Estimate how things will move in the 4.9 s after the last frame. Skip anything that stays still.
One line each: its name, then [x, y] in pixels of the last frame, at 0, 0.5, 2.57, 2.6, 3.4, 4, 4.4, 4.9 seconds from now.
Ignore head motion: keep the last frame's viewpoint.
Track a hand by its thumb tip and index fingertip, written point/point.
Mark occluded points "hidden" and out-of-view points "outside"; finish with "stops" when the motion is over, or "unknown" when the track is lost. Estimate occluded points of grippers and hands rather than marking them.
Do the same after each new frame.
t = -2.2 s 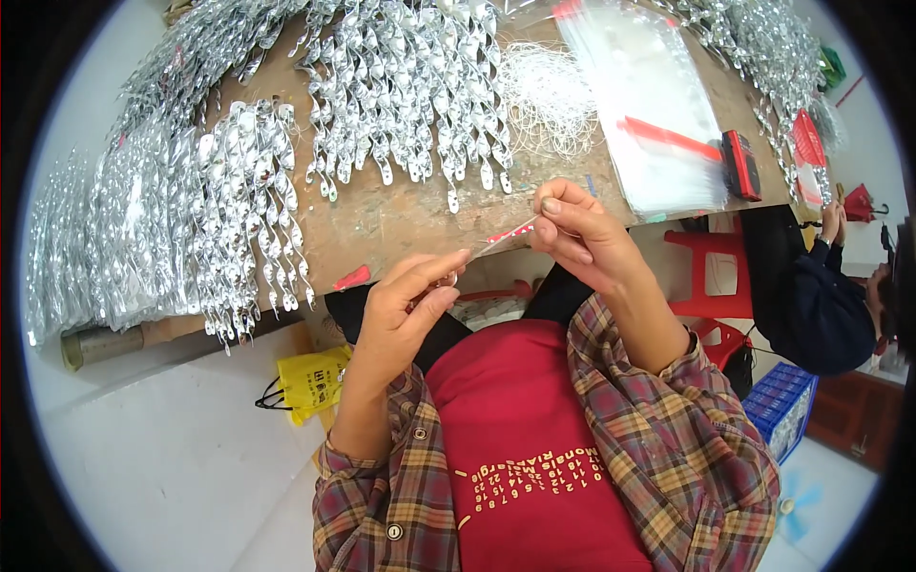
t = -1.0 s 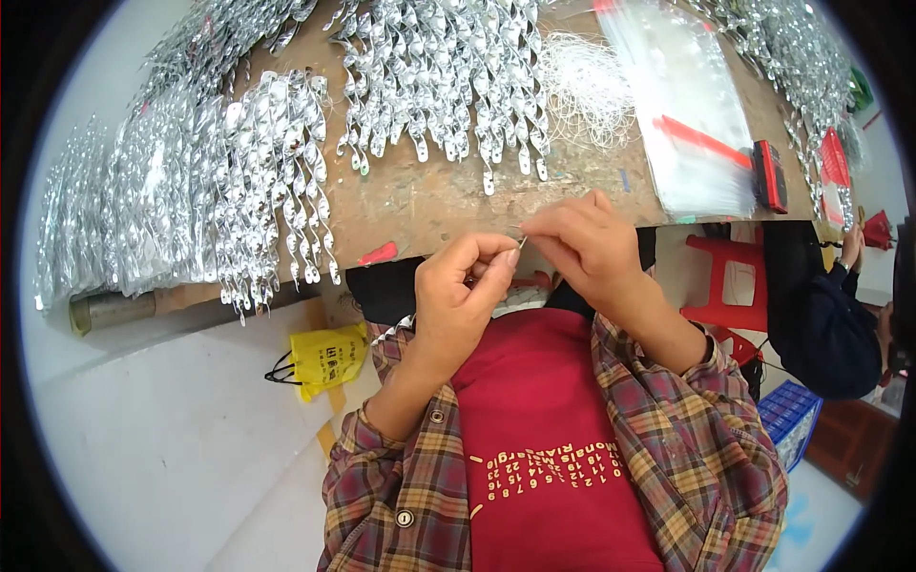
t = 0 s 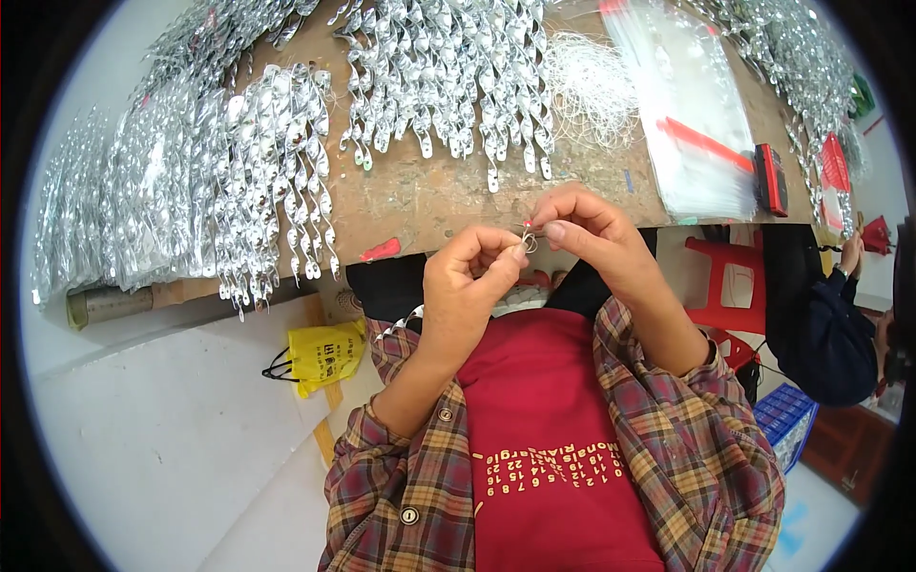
silver twisted spiral strip: [404, 322] [403, 323] [392, 338] [392, 339] [399, 336] [398, 331] [397, 337] [410, 330]
thin white string: [530, 242] [533, 238] [529, 245] [529, 245] [527, 248] [540, 243] [538, 240] [574, 225]
left hand: [518, 253]/[519, 246] [517, 250]/[522, 245] [515, 247]/[523, 250] [515, 248]/[523, 252] [516, 250]/[520, 250] [521, 259]/[521, 251] [517, 251]/[520, 246] [533, 296]/[549, 267]
right hand: [551, 235]/[545, 227] [546, 242]/[545, 235] [547, 248]/[545, 242] [547, 250]/[545, 244] [543, 253]/[541, 242] [567, 240]/[565, 233] [541, 255]/[532, 232] [619, 152]/[612, 151]

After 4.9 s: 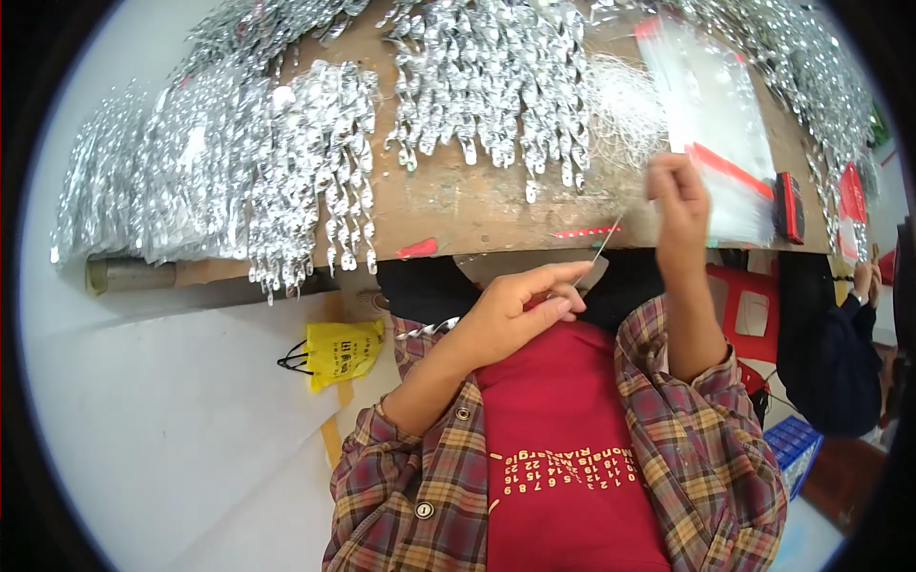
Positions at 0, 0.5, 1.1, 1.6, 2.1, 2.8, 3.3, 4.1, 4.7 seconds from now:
silver twisted spiral strip: [444, 326] [264, 186] [303, 181] hidden hidden hidden hidden hidden hidden
silver twisted spiral strip: hidden hidden hidden hidden hidden hidden [473, 13] [558, 240] [566, 242]
thin white string: hidden hidden hidden [586, 229] [571, 254] [589, 277] [615, 250] [619, 241] [618, 216]
left hand: [564, 302]/[580, 277] [262, 154]/[248, 140] [443, 219]/[443, 185] [564, 245]/[572, 238] [566, 261]/[566, 260] [553, 43]/[528, 31] outside/[474, 9] [542, 285]/[550, 243] [542, 277]/[555, 243]
right hand: [652, 174]/[645, 172] [648, 177]/[645, 167] [629, 168]/[630, 167] [598, 251]/[592, 252] [584, 266]/[581, 250] [609, 280]/[610, 275] [630, 258]/[628, 253] [632, 250]/[631, 248] [634, 239]/[633, 239]

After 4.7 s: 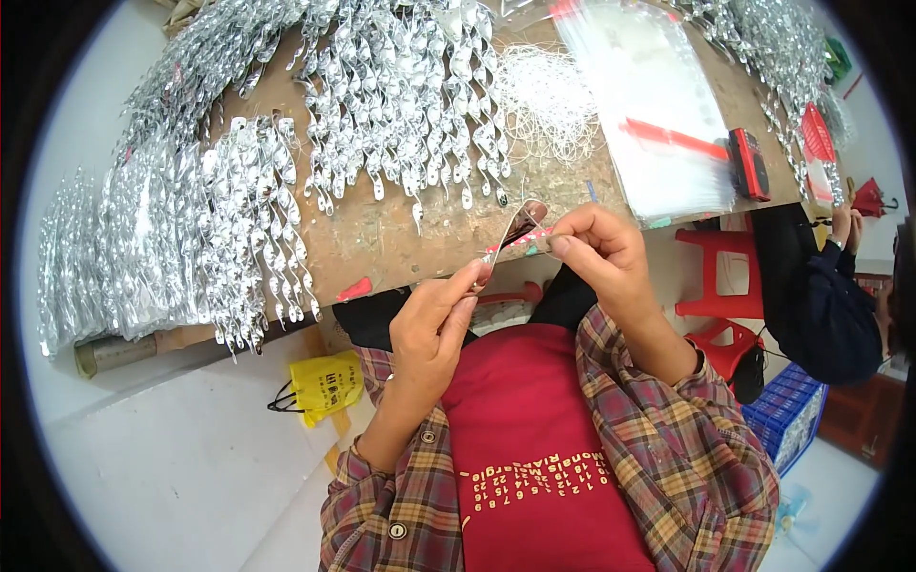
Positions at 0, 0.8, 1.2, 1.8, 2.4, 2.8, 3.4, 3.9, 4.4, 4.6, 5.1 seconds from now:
silver twisted spiral strip: [488, 260] [485, 261] [491, 277] [481, 305] [513, 269] [478, 276] [448, 313] [424, 336] [398, 361] stops
thin white string: [537, 223] [537, 225] [538, 234] [516, 269] [535, 261] [519, 254] [496, 269] [496, 286] [509, 271] [512, 264] [495, 266]
left hand: [471, 300]/[475, 265] [463, 303]/[472, 270] [469, 321]/[473, 285] [497, 270]/[503, 264] [516, 280]/[520, 245] [461, 303]/[479, 269] [449, 335]/[454, 295] [502, 313]/[500, 289] [492, 290]/[497, 280] [484, 285]/[489, 279] [484, 286]/[488, 278]
right hand: [559, 245]/[558, 245] [558, 242]/[558, 244] [551, 237]/[548, 236] [530, 275]/[524, 267] [547, 234]/[531, 239] [565, 213]/[551, 223] [543, 216]/[531, 225] [511, 260]/[500, 271] [525, 246]/[513, 253] [532, 242]/[527, 230] [513, 267]/[506, 258]

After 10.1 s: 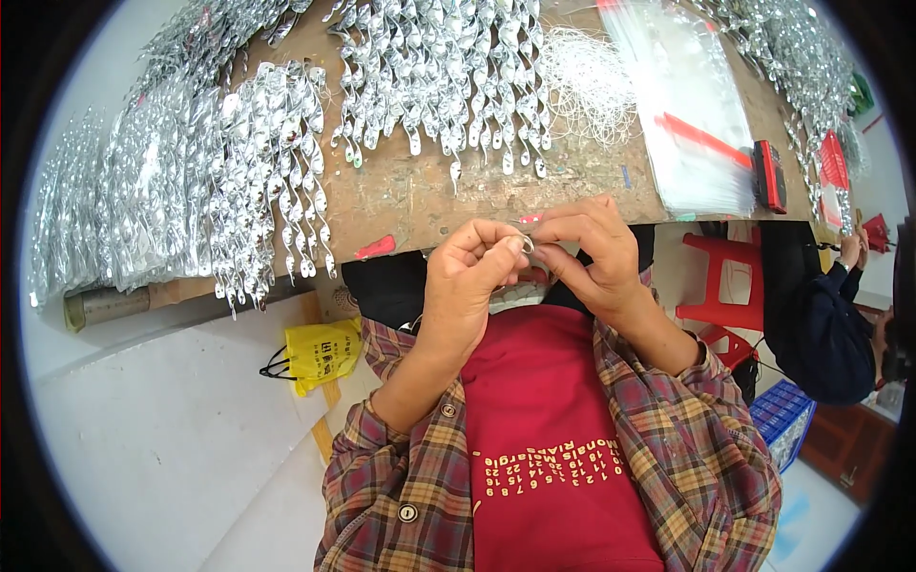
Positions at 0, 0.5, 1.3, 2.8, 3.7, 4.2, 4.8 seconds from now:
silver twisted spiral strip: [412, 323] [416, 316] [405, 321] [319, 143] [263, 195] hidden hidden
left hand: [515, 241]/[516, 239] [520, 248]/[521, 243] [509, 255]/[511, 243] [334, 188]/[321, 173] [394, 213]/[392, 184] [429, 198]/[429, 170] [433, 92]/[425, 87]
right hand: [543, 248]/[545, 237] [543, 249]/[545, 238] [576, 223]/[575, 217] [629, 165]/[622, 149] [574, 165]/[572, 158] [576, 137]/[572, 137] [603, 188]/[601, 185]

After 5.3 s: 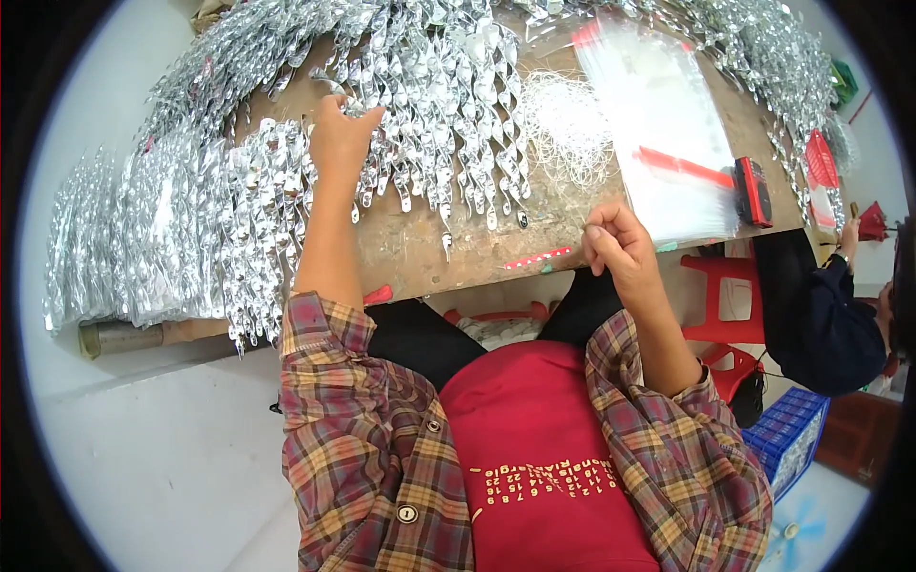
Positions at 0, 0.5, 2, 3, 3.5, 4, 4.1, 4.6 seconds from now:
silver twisted spiral strip: [348, 136] [379, 247] [455, 232] [489, 260] [477, 261] [492, 259] [502, 265] [507, 269]
thin white string: [578, 214] [565, 213] [562, 221] [514, 261] [509, 265] [516, 275] [523, 272] [537, 246]
left hand: [375, 109]/[339, 101] [376, 238]/[354, 205] [453, 263]/[443, 229] [515, 287]/[514, 271] [501, 283]/[498, 277] [500, 288]/[506, 274] [498, 289]/[511, 267] [499, 295]/[513, 269]
right hand: [595, 227]/[591, 228] [578, 224]/[573, 226] [587, 227]/[584, 217] [529, 252]/[517, 256] [553, 246]/[545, 235] [542, 270]/[539, 267] [551, 272]/[550, 270] [558, 254]/[559, 252]

